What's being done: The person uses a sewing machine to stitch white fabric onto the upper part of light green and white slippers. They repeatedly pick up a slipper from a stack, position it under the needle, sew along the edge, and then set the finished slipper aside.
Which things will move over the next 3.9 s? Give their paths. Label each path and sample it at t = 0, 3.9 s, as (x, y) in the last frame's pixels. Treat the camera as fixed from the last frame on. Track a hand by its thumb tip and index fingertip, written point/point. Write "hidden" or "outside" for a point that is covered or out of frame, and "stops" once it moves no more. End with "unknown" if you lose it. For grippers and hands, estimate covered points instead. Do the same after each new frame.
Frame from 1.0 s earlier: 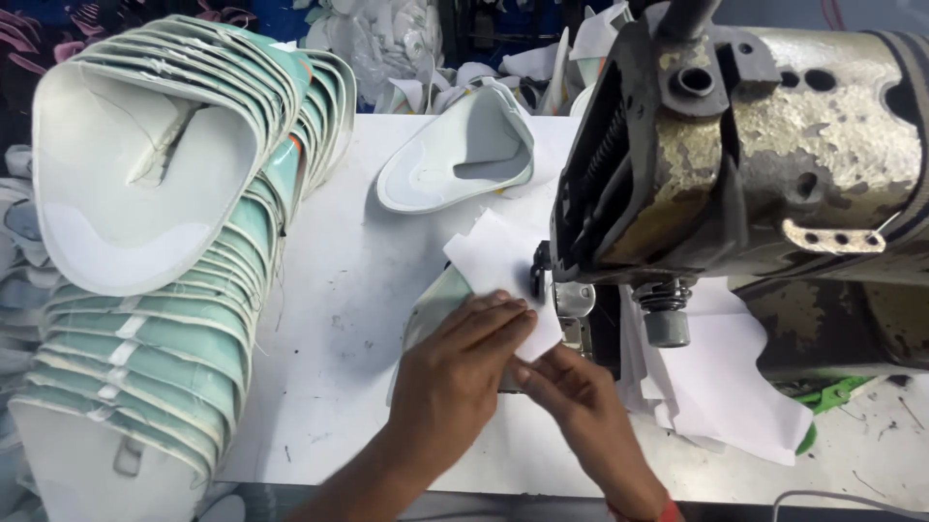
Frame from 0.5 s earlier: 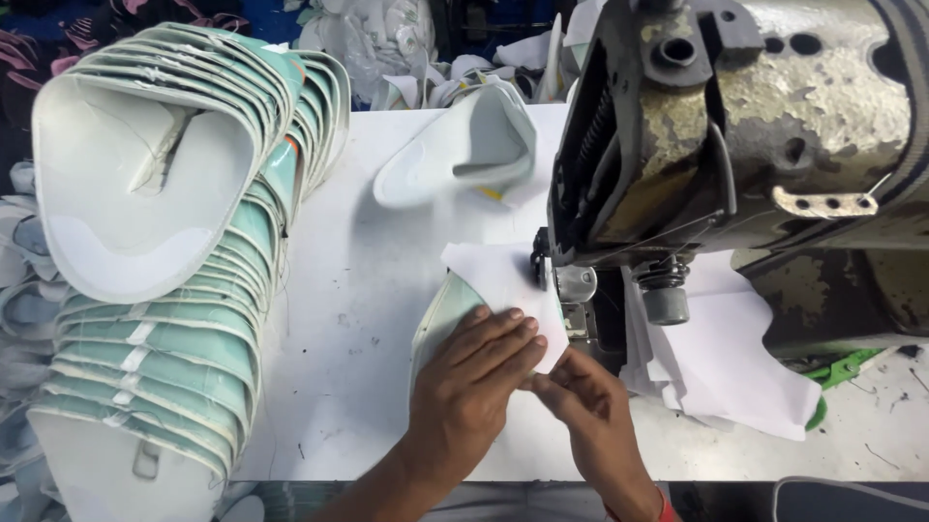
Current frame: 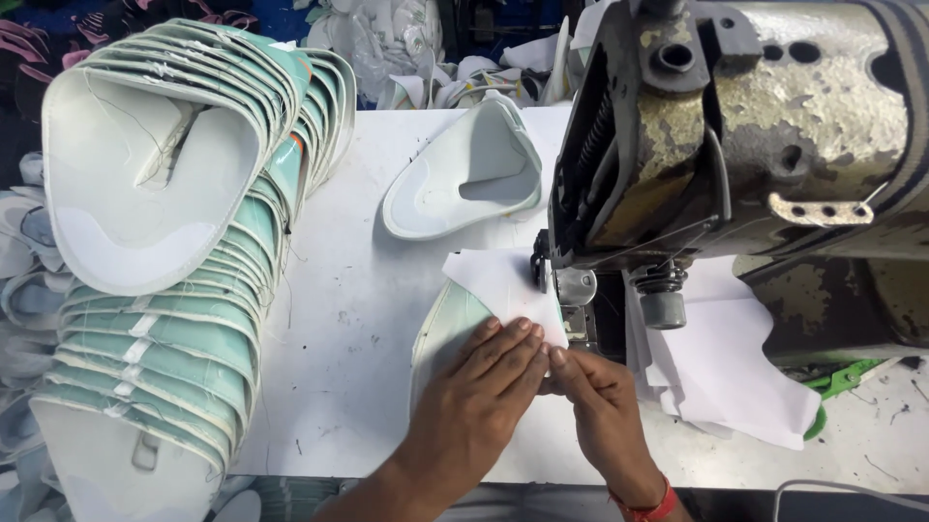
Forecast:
white fabric piece: (729, 355) (756, 311)
left hand: (523, 381)/(542, 348) (427, 374)/(426, 356)
right hand: (561, 354)/(531, 359) (669, 388)/(761, 338)

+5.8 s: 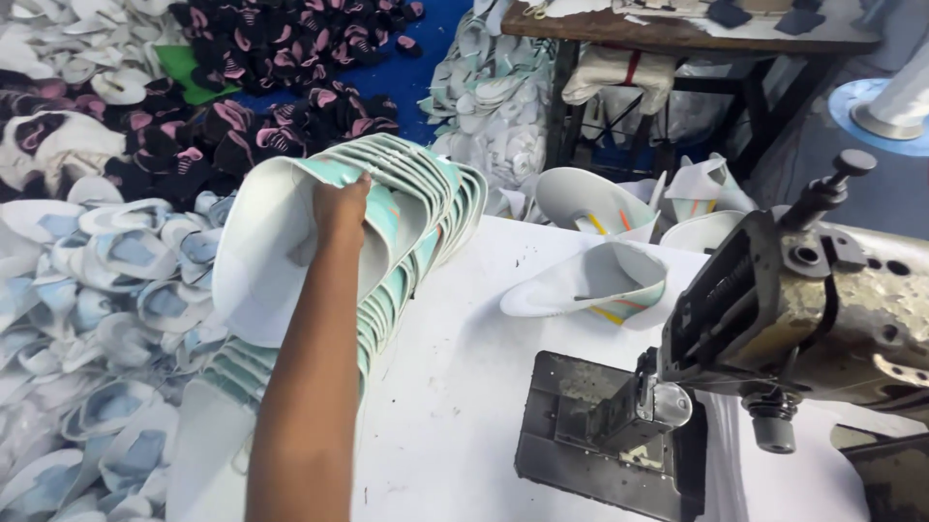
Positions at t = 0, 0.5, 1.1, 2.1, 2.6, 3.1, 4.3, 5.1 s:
light green and white slipper upper: (298, 246) (423, 355) (506, 412) (503, 398) (482, 402) hidden (584, 336) (597, 320)
white fabric piece: hidden hidden outside outside outside outside (539, 450) (525, 442)
left hand: (365, 177)/(347, 176) (434, 408)/(435, 351) (518, 458)/(519, 459) outside outside unknown

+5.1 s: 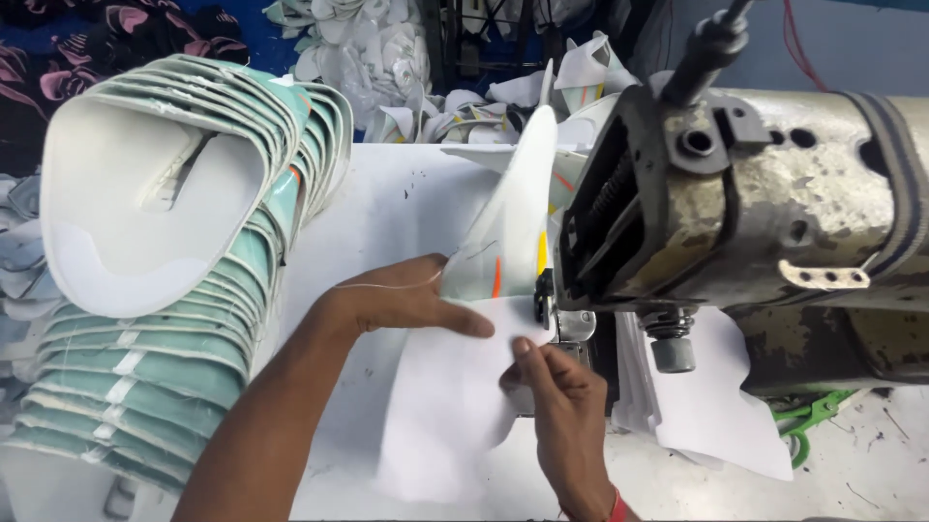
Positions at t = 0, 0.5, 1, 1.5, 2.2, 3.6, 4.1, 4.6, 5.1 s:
light green and white slipper upper: (505, 246) (451, 324) (461, 297) (457, 276) (458, 348) (545, 433) (553, 454) (452, 349) (448, 321)
white fabric piece: (453, 391) (540, 419) (536, 402) (525, 392) (527, 369) (496, 342) (515, 370) (540, 383) (531, 380)
left hand: (489, 337)/(498, 289) (515, 392)/(518, 348) (518, 339)/(511, 297) (516, 379)/(502, 310) (570, 495)/(562, 413) (527, 413)/(520, 329) (519, 421)/(537, 344) (586, 470)/(581, 399) (573, 448)/(568, 378)
right hand: (524, 348)/(505, 370) (582, 380)/(572, 396) (574, 372)/(561, 385) (580, 451)/(563, 391) (618, 468)/(601, 420) (602, 434)/(572, 398) (569, 398)/(549, 394) (604, 414)/(589, 404) (587, 419)/(569, 389)

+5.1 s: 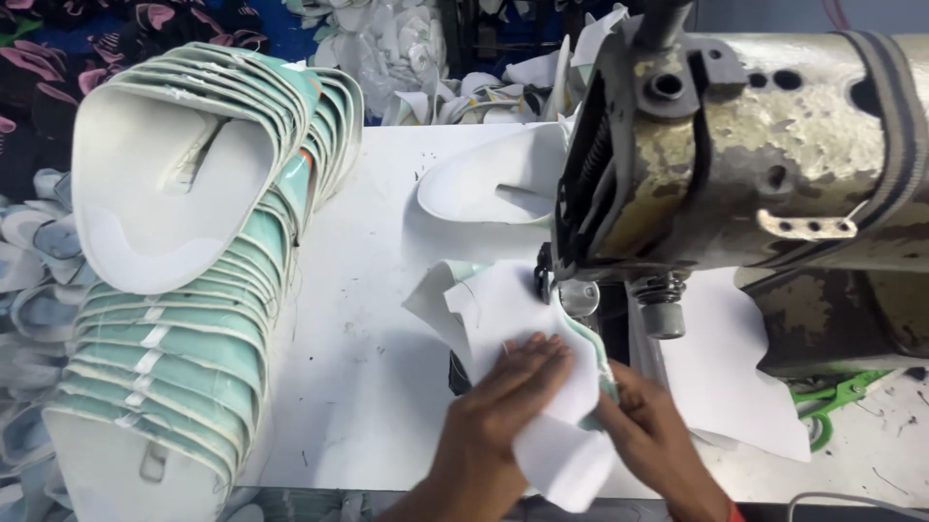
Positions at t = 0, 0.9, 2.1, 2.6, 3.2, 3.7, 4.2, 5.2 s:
light green and white slipper upper: (447, 297) (448, 234) (423, 270) (414, 336) (417, 318) (413, 312) (413, 318) (458, 374)
white fabric piece: (530, 355) (498, 284) (490, 295) (503, 323) (504, 296) (497, 281) (501, 281) (521, 338)
left hand: (567, 419)/(561, 349) (489, 337)/(541, 321) (492, 351)/(530, 326) (527, 393)/(550, 349) (525, 366)/(552, 326) (516, 342)/(543, 297) (517, 344)/(551, 308) (529, 404)/(557, 369)
right hand: (589, 397)/(573, 368) (493, 335)/(479, 326) (489, 393)/(485, 365) (532, 404)/(525, 371) (523, 387)/(519, 356) (523, 364)/(519, 322) (522, 356)/(511, 315) (570, 399)/(569, 351)

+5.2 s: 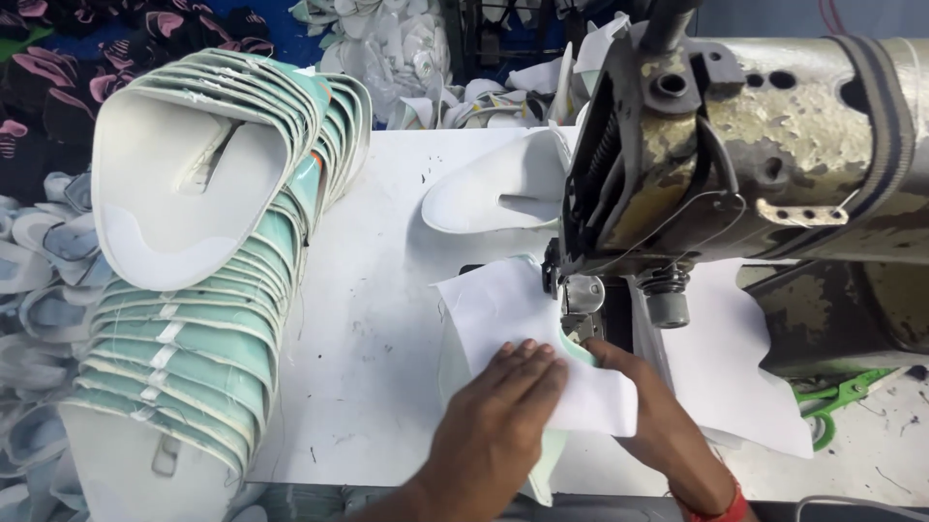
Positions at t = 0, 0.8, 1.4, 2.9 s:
light green and white slipper upper: (462, 370) (465, 377) (456, 369) (468, 326)
white fabric piece: (523, 334) (522, 324) (518, 294) (519, 293)
left hand: (532, 397)/(559, 363) (583, 400)/(562, 341) (546, 367)/(534, 306) (489, 311)/(467, 262)
right hand: (572, 394)/(570, 347) (599, 383)/(582, 344) (562, 365)/(554, 322) (554, 352)/(531, 364)

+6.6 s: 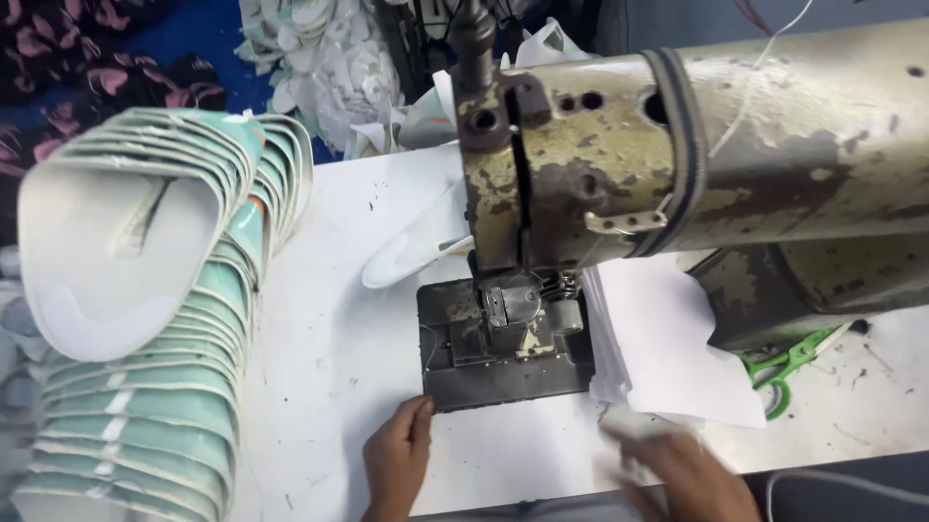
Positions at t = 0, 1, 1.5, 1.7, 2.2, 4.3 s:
white fabric piece: (668, 341) (668, 324) (703, 333) (841, 342) (562, 490) hidden
light green and white slipper upper: (116, 258) (116, 258) (116, 258) (116, 258) (116, 258) (414, 457)
left hand: (427, 409)/(425, 402) (451, 411)/(451, 403) (658, 385)/(660, 354) (654, 426)/(656, 372) (489, 512)/(513, 480) (410, 511)/(420, 452)
right hand: (608, 488)/(626, 455) (636, 346)/(640, 339) (704, 379)/(688, 341) (718, 412)/(757, 377) (603, 420)/(609, 395) unknown

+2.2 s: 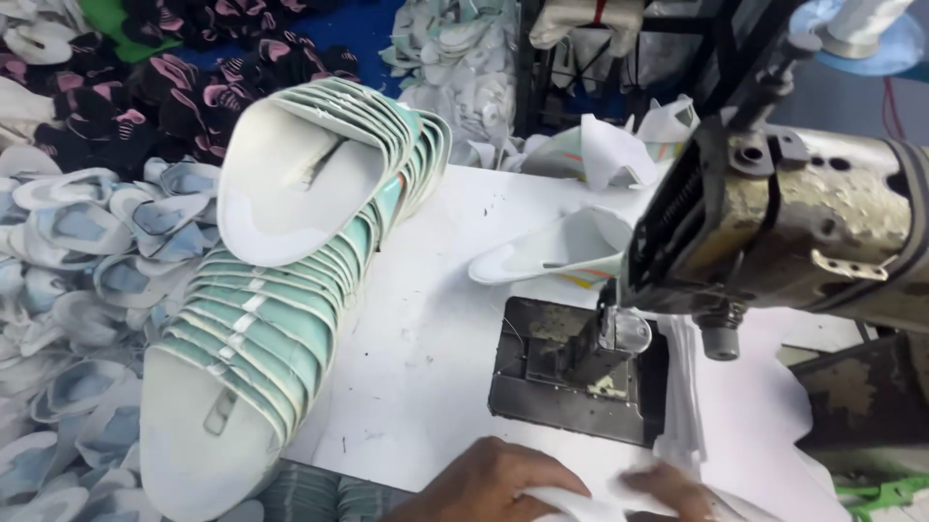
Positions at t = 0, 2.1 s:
light green and white slipper upper: (298, 181) (493, 415)
left hand: (540, 491)/(568, 469) (483, 459)/(499, 412)

